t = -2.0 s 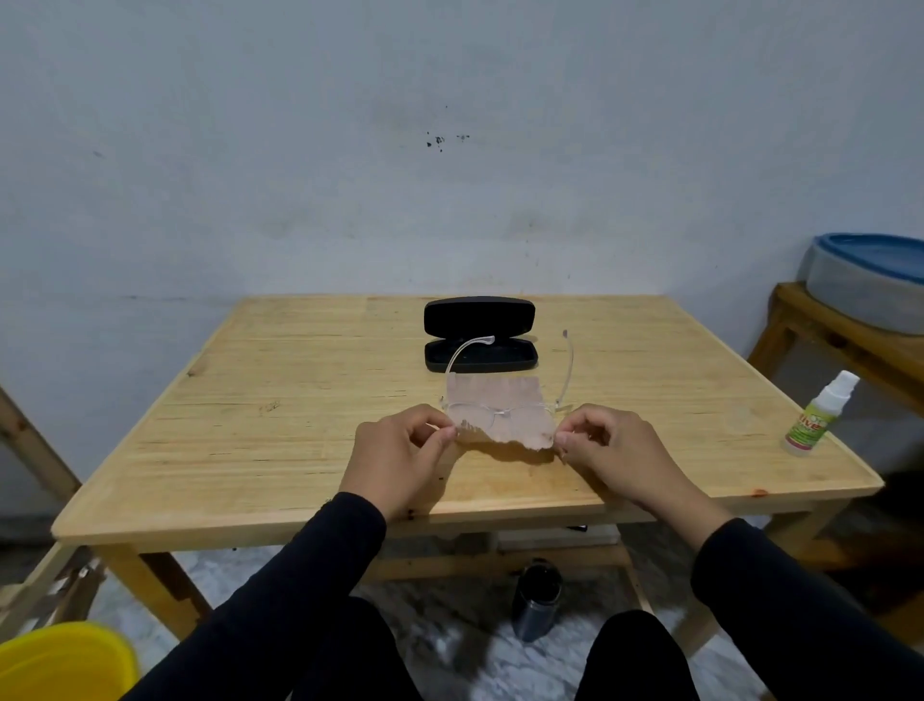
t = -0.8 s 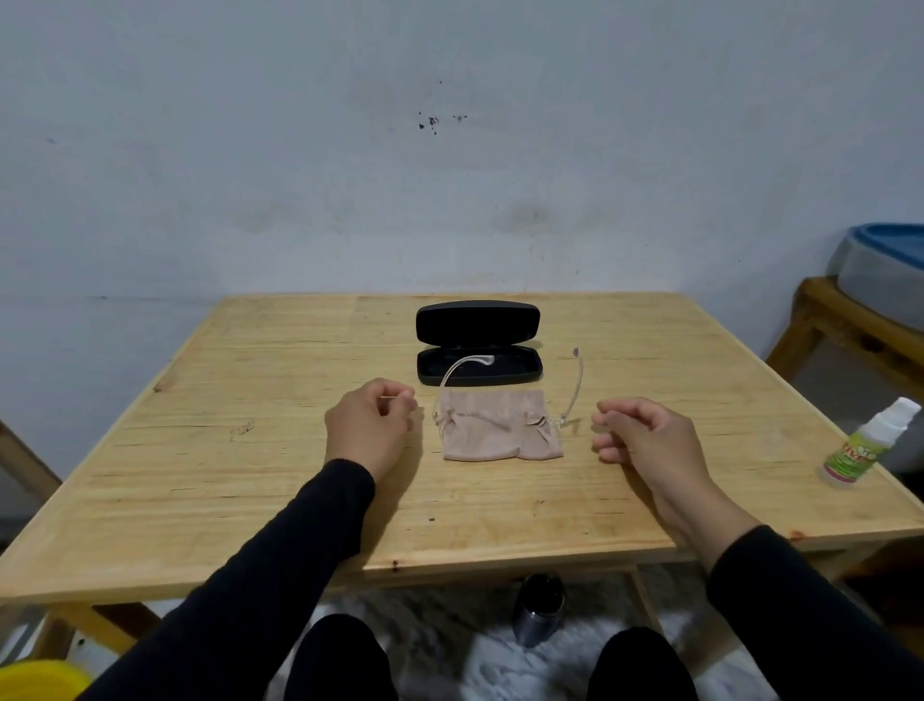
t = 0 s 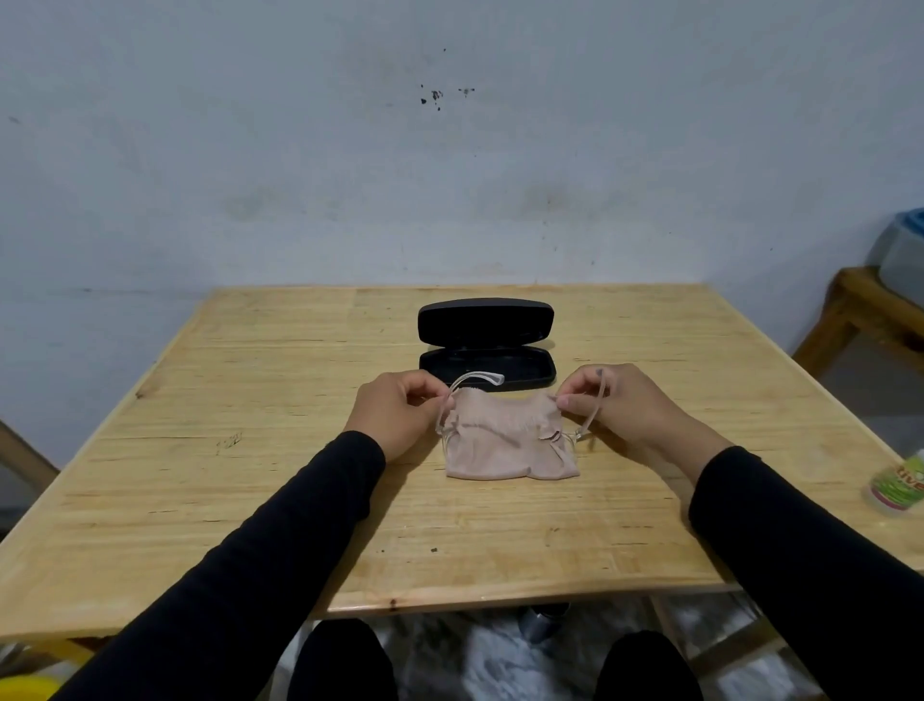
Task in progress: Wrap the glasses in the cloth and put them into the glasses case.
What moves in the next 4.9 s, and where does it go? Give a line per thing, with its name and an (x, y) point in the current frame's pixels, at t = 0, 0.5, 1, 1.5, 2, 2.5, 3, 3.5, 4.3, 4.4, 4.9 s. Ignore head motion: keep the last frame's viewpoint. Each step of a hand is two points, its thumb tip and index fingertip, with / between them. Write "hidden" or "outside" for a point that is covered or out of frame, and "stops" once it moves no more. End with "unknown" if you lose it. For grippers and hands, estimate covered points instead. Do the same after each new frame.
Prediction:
clear-framed glasses: (513, 431) (513, 431) (515, 440) (511, 440) (516, 444) (512, 445) (499, 362) (490, 339) (486, 351) stops
pinkish-beige cloth: (507, 437) (511, 459) (512, 458) (513, 464) (514, 465) (513, 466) (500, 387) (491, 358) (488, 364) stops
left hand: (451, 395)/(452, 401) (448, 385)/(472, 414) (438, 416)/(451, 416) (447, 424)/(462, 417) (469, 436)/(493, 416) (469, 454)/(476, 424) (449, 367)/(461, 351) (444, 338)/(455, 335) (440, 358)/(418, 327) (448, 375)/(411, 330) (449, 385)/(411, 335)
right hand: (556, 405)/(555, 407) (585, 372)/(562, 414) (597, 415)/(590, 412) (561, 440)/(554, 434) (559, 445)/(551, 435) (549, 463)/(542, 439) (538, 374)/(533, 354) (526, 343)/(519, 328) (539, 333)/(535, 329) (553, 317)/(554, 309) (542, 314)/(539, 307)

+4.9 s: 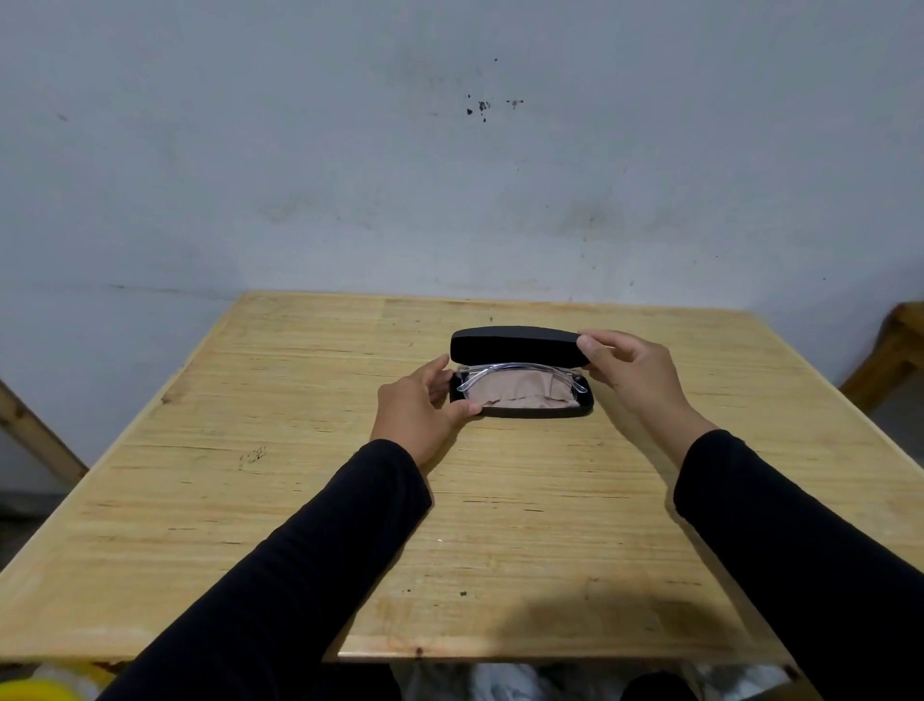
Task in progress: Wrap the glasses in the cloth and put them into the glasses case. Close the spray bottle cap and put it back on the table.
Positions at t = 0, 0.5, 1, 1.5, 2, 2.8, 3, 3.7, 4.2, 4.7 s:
black glasses case: (521, 369) (520, 386) (517, 384) (523, 306) stops
left hand: (481, 408)/(442, 353) (472, 404)/(462, 359) (473, 398)/(451, 357) (479, 318)/(464, 288) (480, 307)/(466, 283) (492, 302)/(476, 288) (505, 302)/(485, 290) (712, 362)/(678, 323) (865, 528)/(830, 466) (851, 544)/(810, 493)
right hand: (583, 339)/(579, 332) (581, 398)/(580, 369) (574, 400)/(583, 366) (574, 320)/(584, 292) (560, 314)/(570, 292) (553, 324)/(563, 291) (561, 333)/(572, 304) (804, 387)/(826, 345) outside outside

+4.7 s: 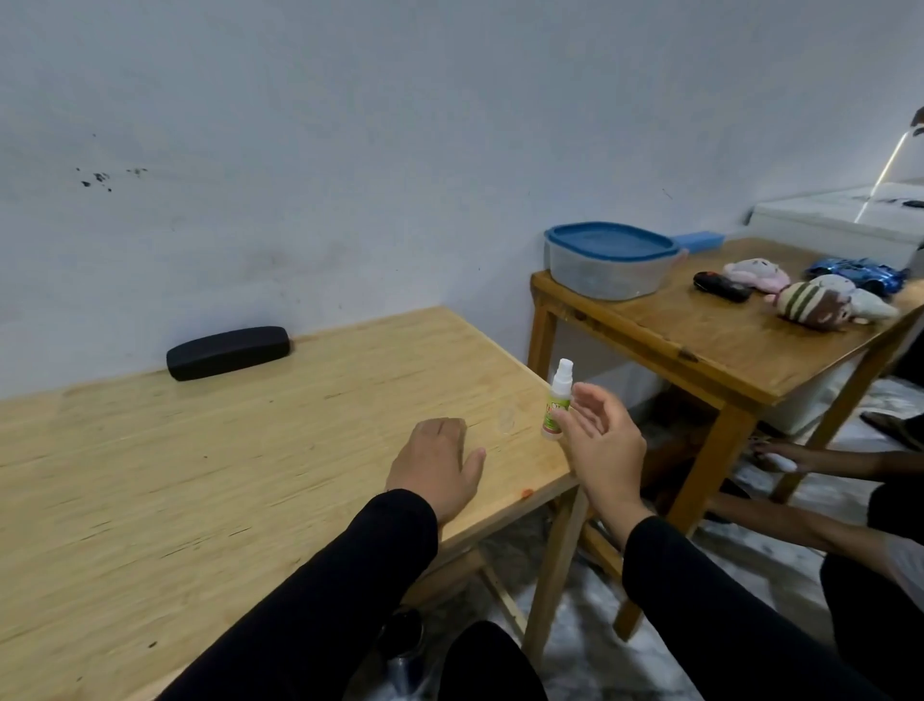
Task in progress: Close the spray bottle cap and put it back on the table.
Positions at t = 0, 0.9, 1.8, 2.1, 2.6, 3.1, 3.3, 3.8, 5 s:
small spray bottle with green label: (559, 400) (556, 400) (558, 397) (560, 397) (559, 395) (532, 381) (485, 363) (365, 336) (296, 307)
clear spray bottle cap: (508, 421) (516, 373) (562, 366) (563, 367) (562, 368) (538, 349) (488, 331) (366, 306) (293, 283)
left hand: (481, 441)/(463, 418) (522, 371)/(522, 354) (543, 393)/(547, 358) (552, 408)/(554, 382) (553, 408)/(555, 385) (500, 389)/(493, 368) (413, 374)/(401, 358) (288, 388)/(270, 386) (285, 388)/(258, 376)
right hand: (553, 415)/(575, 384) (552, 413)/(563, 384) (561, 405)/(580, 353) (559, 399)/(564, 352) (555, 402)/(559, 357) (527, 383)/(533, 334) (481, 361)/(486, 317) (369, 336)/(365, 298) (302, 307)/(293, 273)

